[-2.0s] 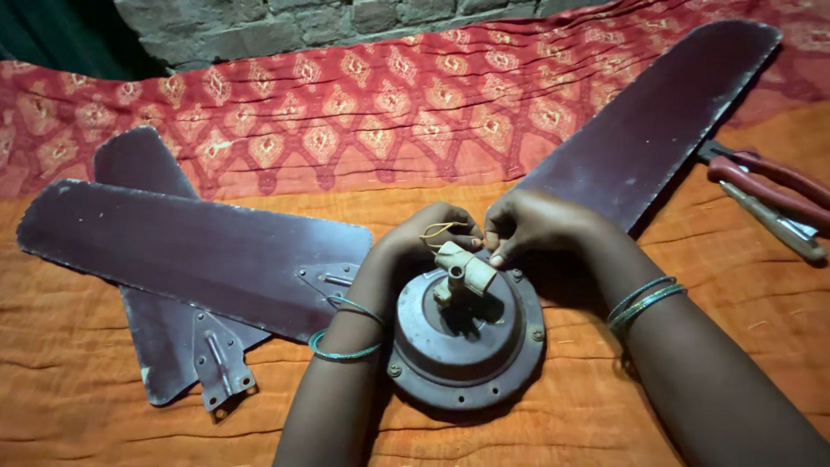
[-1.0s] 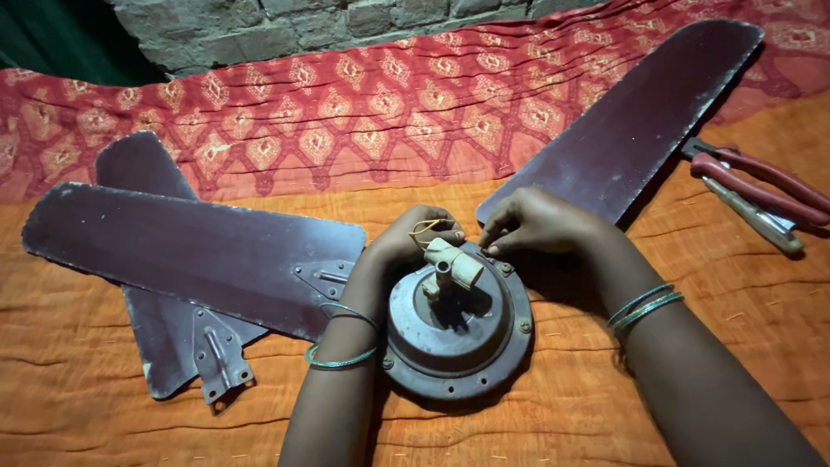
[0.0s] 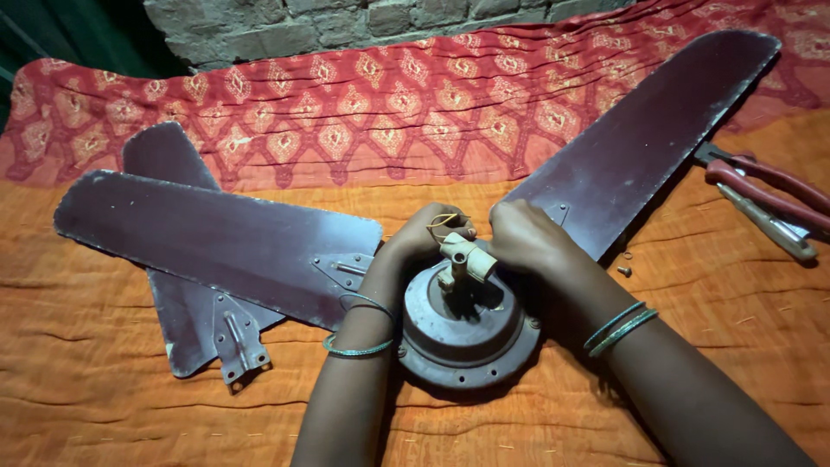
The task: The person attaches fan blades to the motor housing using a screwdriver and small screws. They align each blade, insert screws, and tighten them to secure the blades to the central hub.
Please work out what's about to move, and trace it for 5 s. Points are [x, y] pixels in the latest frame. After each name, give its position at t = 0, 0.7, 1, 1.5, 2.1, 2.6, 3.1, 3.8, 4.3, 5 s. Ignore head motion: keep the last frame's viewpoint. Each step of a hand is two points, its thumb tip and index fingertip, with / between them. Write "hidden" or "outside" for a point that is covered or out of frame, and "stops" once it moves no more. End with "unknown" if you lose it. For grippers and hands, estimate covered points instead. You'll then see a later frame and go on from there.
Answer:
right hand: [487, 243]/[504, 238] [486, 248]/[503, 238] [515, 259]/[518, 248] [498, 250]/[499, 236] [513, 246]/[492, 232] [502, 248]/[500, 232] [501, 249]/[499, 235] [503, 247]/[497, 232] [502, 247]/[510, 235] [501, 250]/[495, 239]

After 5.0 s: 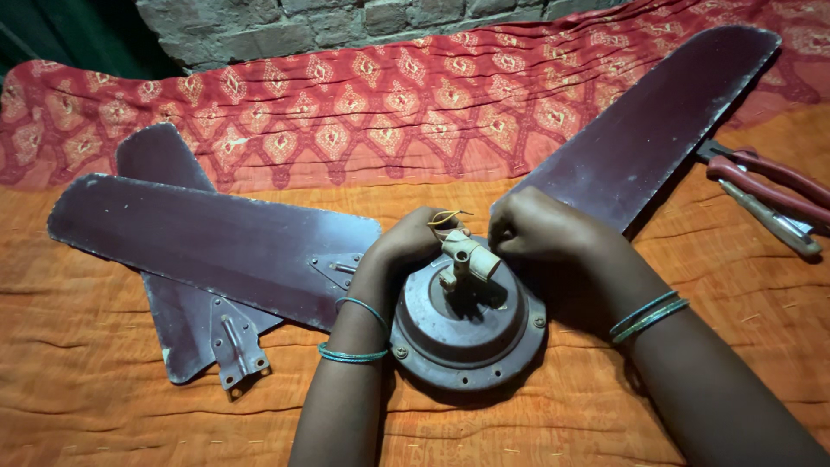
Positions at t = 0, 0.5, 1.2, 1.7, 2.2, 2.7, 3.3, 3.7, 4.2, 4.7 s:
screwdriver with green handle and yellow shaft: hidden hidden hidden hidden [620, 228] [620, 232] [793, 126] [596, 129] [566, 139] [643, 144]
maroon fan blade: [641, 136] [641, 136] [641, 136] [641, 136] [623, 137] [611, 139] stops
left hand: [456, 237]/[464, 239] [457, 239]/[464, 239] [453, 241]/[464, 238] [453, 235]/[461, 236] [445, 240]/[448, 242] [440, 238]/[446, 239] [446, 235]/[447, 237] [453, 210]/[431, 189] [442, 200]/[435, 209] [482, 227]/[468, 237]
right hand: [500, 249]/[493, 238] [497, 246]/[500, 238] [500, 247]/[495, 237] [644, 215]/[652, 199] [632, 196]/[639, 162] [611, 205]/[654, 159] [724, 169]/[730, 136] [644, 171]/[639, 135] [651, 98]/[615, 101] outside/[755, 112]

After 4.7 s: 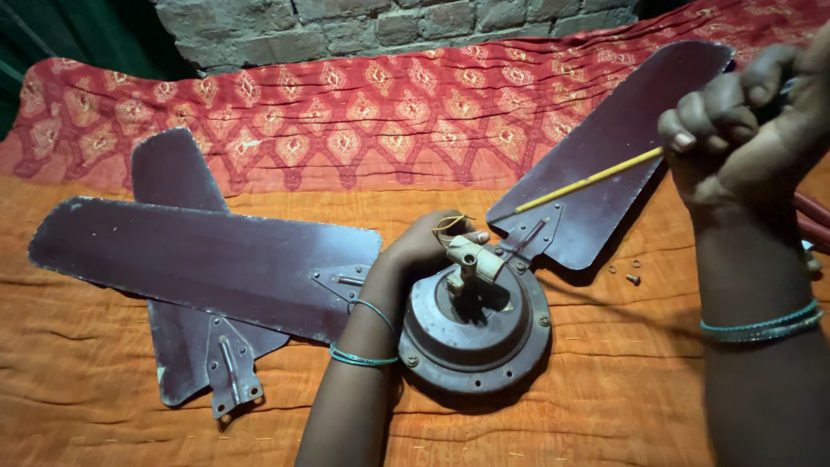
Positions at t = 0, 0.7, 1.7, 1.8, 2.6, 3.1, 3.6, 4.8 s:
screwdriver with green handle and yellow shaft: [642, 158] [631, 183] [614, 191] [613, 191] [542, 144] [526, 113] [530, 135] [505, 111]
round fan motor housing: [476, 318] [476, 316] [476, 317] [477, 318] [480, 321] [476, 314] [499, 326] [499, 326]
left hand: [485, 236]/[471, 246] [469, 242]/[472, 240] [469, 242]/[471, 242] unknown
right hand: outside/[750, 129] [818, 61]/[742, 129] [772, 81]/[712, 141] [770, 81]/[710, 143] outside/[572, 57] outside/[553, 17] outside/[533, 8] outside/[500, 21]

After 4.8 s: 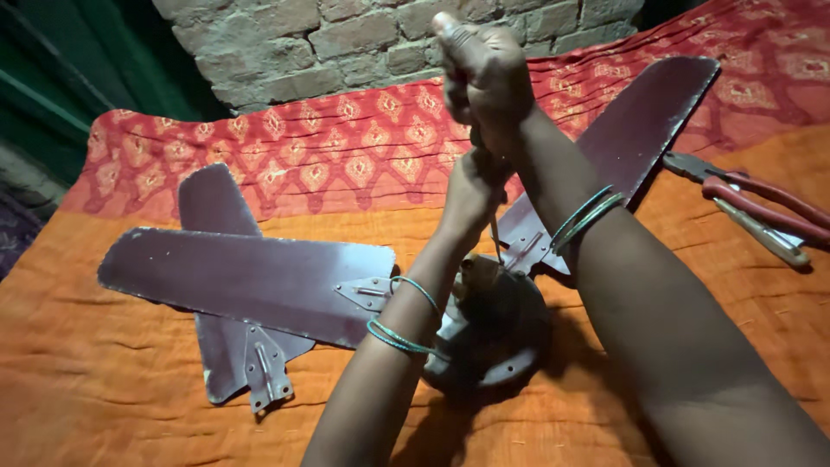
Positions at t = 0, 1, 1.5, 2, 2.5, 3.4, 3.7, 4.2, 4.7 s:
screwdriver with green handle and yellow shaft: [480, 140] [512, 144] [500, 141] [505, 148] [515, 148] [522, 150] [523, 150] [527, 151] [521, 145]
left hand: [513, 157]/[502, 161] [550, 153]/[552, 153] [537, 162]/[523, 176] [542, 167]/[523, 180] [552, 158]/[534, 180] [558, 160]/[540, 182] [560, 158]/[538, 183] [562, 159]/[543, 184] [545, 154]/[534, 151]
right hand: [447, 18]/[467, 67] [514, 17]/[524, 61] [487, 42]/[490, 81] [514, 24]/[503, 63] [531, 32]/[520, 68] [539, 35]/[531, 71] [539, 36]/[533, 72] [542, 32]/[537, 69] [520, 30]/[521, 66]

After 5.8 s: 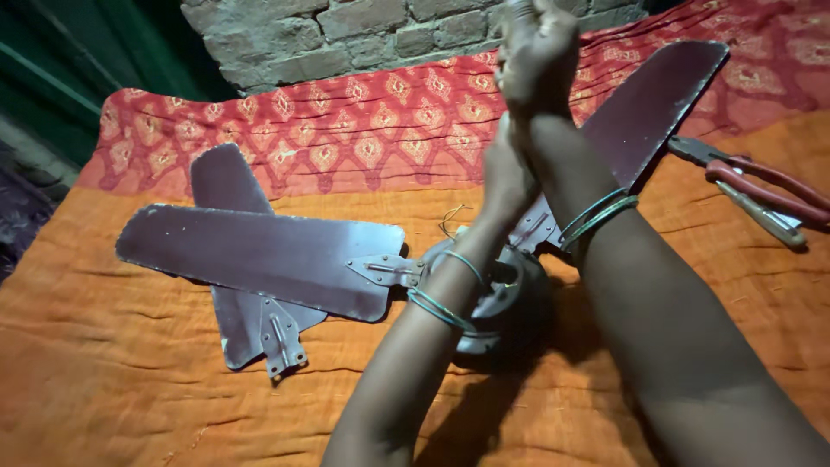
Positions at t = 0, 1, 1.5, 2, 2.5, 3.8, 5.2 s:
screwdriver with green handle and yellow shaft: hidden [483, 141] [514, 116] [524, 102] [525, 121] [533, 128] [529, 129]
left hand: [537, 136]/[528, 132] [518, 143]/[517, 155] [542, 142]/[523, 147] [550, 138]/[532, 131] [540, 144]/[544, 132] [548, 150]/[554, 135] [490, 137]/[494, 126]
right hand: outside/[517, 27] [450, 6]/[471, 60] outside/[525, 26] outside/[525, 22] outside/[531, 43] outside/[545, 46] outside/[530, 43]

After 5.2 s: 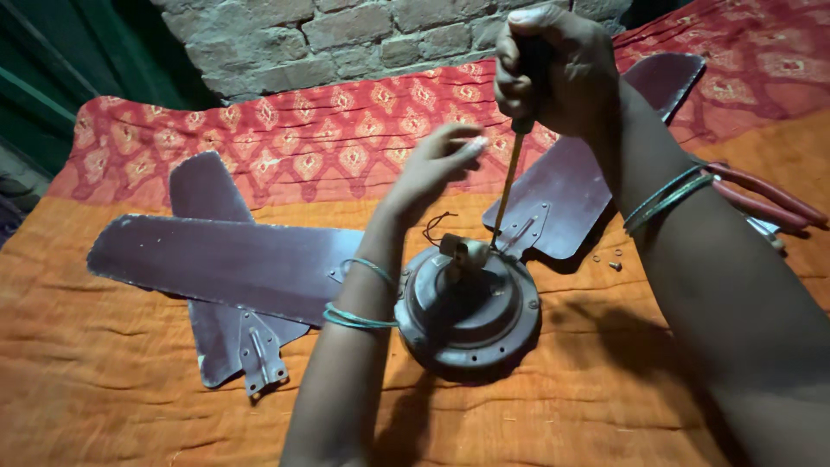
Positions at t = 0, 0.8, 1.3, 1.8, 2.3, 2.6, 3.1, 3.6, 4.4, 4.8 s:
screwdriver with green handle and yellow shaft: [517, 145] [510, 137] [533, 168] [548, 150] [519, 146] [511, 157] [517, 163] [517, 171] [527, 166] hidden
left hand: [479, 152]/[484, 141] [487, 226]/[500, 234] [473, 235]/[488, 231] [455, 176]/[466, 160] [527, 216]/[523, 217] [524, 222]/[521, 227] [524, 227]/[523, 230] [518, 241]/[534, 227] [524, 238]/[541, 222] [461, 179]/[461, 159]
right hand: [523, 12]/[516, 61] outside/[529, 48] [604, 5]/[577, 61] outside/[588, 47] [551, 12]/[528, 67] [536, 17]/[535, 67] [545, 12]/[536, 58] [564, 22]/[542, 57] [579, 17]/[554, 39] outside/[714, 2]

